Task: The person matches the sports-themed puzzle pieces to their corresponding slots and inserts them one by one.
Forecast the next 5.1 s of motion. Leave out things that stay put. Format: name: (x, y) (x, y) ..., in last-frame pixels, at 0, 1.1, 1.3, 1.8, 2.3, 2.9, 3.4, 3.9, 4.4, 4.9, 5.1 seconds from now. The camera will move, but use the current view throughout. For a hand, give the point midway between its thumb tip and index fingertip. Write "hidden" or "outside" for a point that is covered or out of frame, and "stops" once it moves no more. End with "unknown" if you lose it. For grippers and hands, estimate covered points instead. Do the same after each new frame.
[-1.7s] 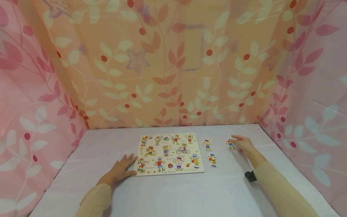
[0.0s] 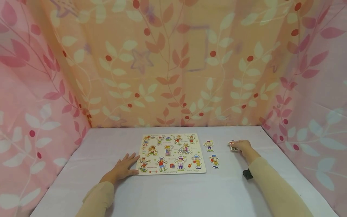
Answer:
red-shirted skater puzzle piece: (233, 146) (229, 148) (227, 149) (216, 150) (208, 152) (193, 154) (182, 160) (173, 162) (164, 164) stops
right hand: (233, 147) (229, 149) (226, 150) (214, 151) (205, 152) (191, 155) (180, 161) (171, 163) (162, 164) (159, 166) (160, 166)

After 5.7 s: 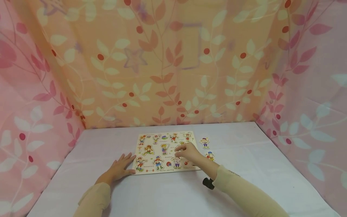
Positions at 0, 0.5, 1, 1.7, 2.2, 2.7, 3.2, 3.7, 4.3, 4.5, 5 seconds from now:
purple-capped player puzzle piece: (204, 143) (204, 143) (204, 143) (204, 143) (205, 143) (206, 143) (207, 145) (202, 148) (193, 152) (190, 154) (183, 158)
right hand: (174, 154) (193, 146) (203, 141) (204, 142) (204, 144) (205, 144) (206, 146) (201, 149) (190, 154) (188, 155) (181, 158)

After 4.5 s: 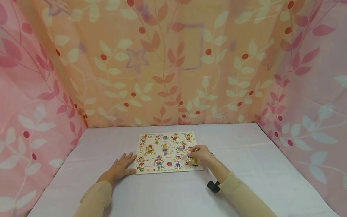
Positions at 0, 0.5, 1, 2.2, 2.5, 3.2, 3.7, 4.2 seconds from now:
purple-capped player puzzle piece: (190, 154) (183, 158) (178, 161) stops
right hand: (188, 155) (182, 158) (177, 162) (205, 151) (211, 153) (211, 160) stops

